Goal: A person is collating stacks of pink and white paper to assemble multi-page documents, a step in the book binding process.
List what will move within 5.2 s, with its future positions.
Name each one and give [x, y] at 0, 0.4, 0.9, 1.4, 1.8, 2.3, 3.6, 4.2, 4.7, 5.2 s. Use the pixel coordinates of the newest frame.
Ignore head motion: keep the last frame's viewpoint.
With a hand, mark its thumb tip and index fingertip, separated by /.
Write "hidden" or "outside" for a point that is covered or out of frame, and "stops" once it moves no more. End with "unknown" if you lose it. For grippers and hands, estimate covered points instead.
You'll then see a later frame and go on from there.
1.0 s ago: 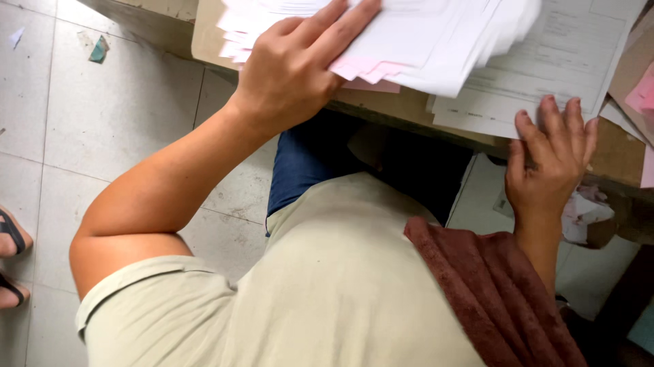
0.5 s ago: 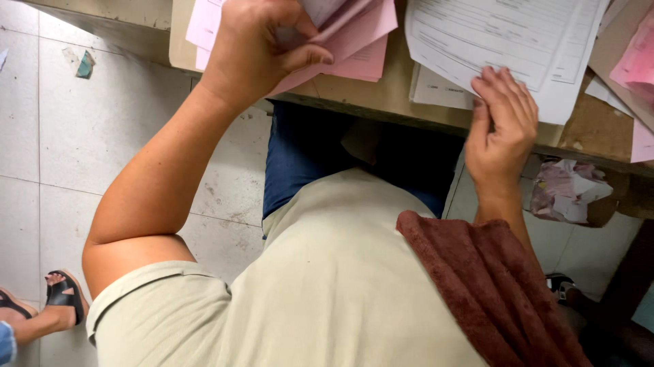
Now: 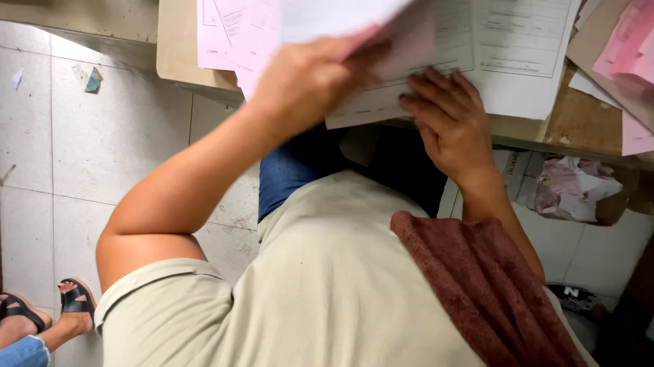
stack of pink and white forms: [342, 25] [268, 21] [302, 19] [387, 28] [296, 20] [370, 34] [277, 8] [380, 39] [288, 26] [349, 17]
white printed form: [429, 66] [485, 42] [482, 46] [539, 32] hidden hidden hidden hidden hidden hidden
white printed form: hidden hidden hidden hidden [485, 48] [512, 54] hidden hidden hidden hidden
white printed form: hidden hidden hidden hidden hidden [405, 97] [459, 45] [538, 38] hidden hidden
white printed form: hidden hidden hidden hidden hidden hidden hidden hidden [487, 46] [526, 43]
left hand: [356, 60]/[384, 33] [314, 65]/outside [301, 76]/[294, 90] [367, 98]/[369, 93] [281, 75]/[282, 82] [351, 84]/[367, 46] [306, 62]/[287, 52] [361, 109]/[392, 94] [297, 83]/[300, 49] [349, 66]/[353, 66]
right hand: [419, 109]/[406, 98] [473, 113]/[503, 76] [483, 114]/[476, 97] [429, 117]/[434, 106] [482, 128]/[481, 108] [403, 110]/[390, 104] [461, 114]/[456, 99] [426, 115]/[428, 113] [485, 120]/[481, 106] [417, 116]/[408, 104]

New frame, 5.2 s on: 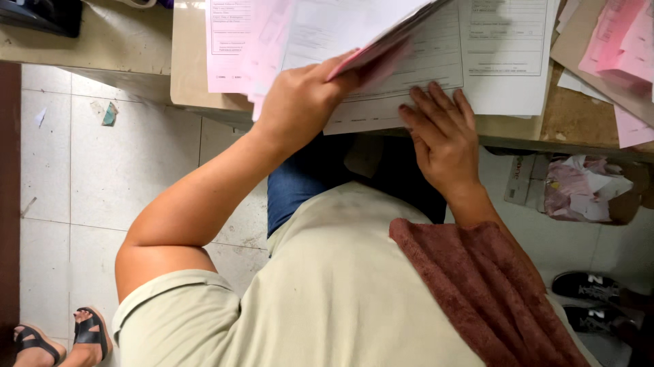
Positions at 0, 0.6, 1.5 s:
stack of pink and white forms: [342, 36] [299, 32] [306, 18]
white printed form: [414, 76] [481, 52] hidden
left hand: [345, 79]/[349, 79] [318, 105]/[300, 84] [311, 33]/[391, 27]
right hand: [413, 121]/[403, 110] [501, 123]/[487, 116] [450, 129]/[470, 90]

